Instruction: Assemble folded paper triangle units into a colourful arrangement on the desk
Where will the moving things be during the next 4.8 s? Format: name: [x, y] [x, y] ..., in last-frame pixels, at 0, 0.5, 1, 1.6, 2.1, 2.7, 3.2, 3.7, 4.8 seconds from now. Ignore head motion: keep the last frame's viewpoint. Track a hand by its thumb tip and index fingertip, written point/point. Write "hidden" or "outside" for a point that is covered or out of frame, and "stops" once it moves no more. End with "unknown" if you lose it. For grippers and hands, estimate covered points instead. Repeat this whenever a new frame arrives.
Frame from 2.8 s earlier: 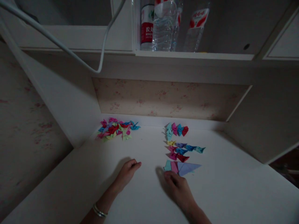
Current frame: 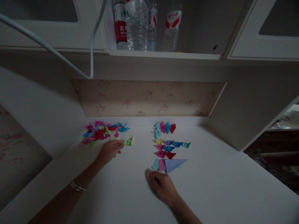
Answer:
light green origami boat: [130, 141] [189, 148] [196, 144] [197, 145] stops
left hand: [124, 145]/[123, 145] [182, 147]/[182, 147] [193, 141]/[194, 142] [193, 141]/[193, 142] [193, 141]/[193, 142] [137, 161]/[137, 163] [125, 163]/[118, 171] [124, 161]/[118, 168] [125, 162]/[120, 170]

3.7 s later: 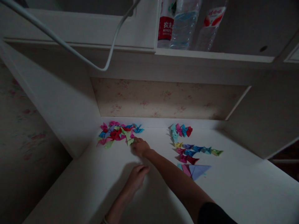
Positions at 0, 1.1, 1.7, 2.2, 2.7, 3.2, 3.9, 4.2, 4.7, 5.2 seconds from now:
light green origami boat: [130, 141] [131, 140] [135, 140] [159, 171] stops
left hand: [151, 166]/[144, 173] [150, 167]/[146, 174] [151, 165]/[146, 173] [152, 167]/[151, 163] [155, 172]/[154, 172] [155, 173]/[154, 175] [156, 173]/[155, 178] stops
right hand: [134, 149]/[133, 146] [132, 145]/[132, 141] [143, 141]/[140, 141] [169, 173]/[166, 175] [167, 174]/[165, 169] [168, 172]/[165, 174] [169, 171]/[166, 173] stops

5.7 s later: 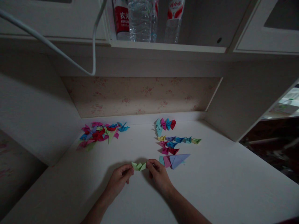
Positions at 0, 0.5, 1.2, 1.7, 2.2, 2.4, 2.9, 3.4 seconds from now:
light green origami boat: [139, 167] [140, 168] [140, 168] [140, 168] [140, 169] [140, 169] [140, 169] [175, 153]
right hand: [147, 162]/[146, 166] [148, 162]/[145, 167] [148, 162]/[145, 167] [148, 162]/[145, 167] [148, 161]/[146, 166] [148, 162]/[146, 166] [148, 162]/[146, 167] [183, 151]/[181, 153]

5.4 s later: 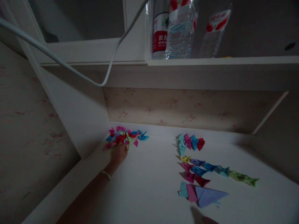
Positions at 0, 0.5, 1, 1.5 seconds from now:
pink origami crane: [109, 145] [111, 143] [113, 142] [132, 167]
left hand: [126, 147]/[127, 148] [113, 143]/[111, 143] [113, 142]/[113, 142] [128, 169]/[130, 166]

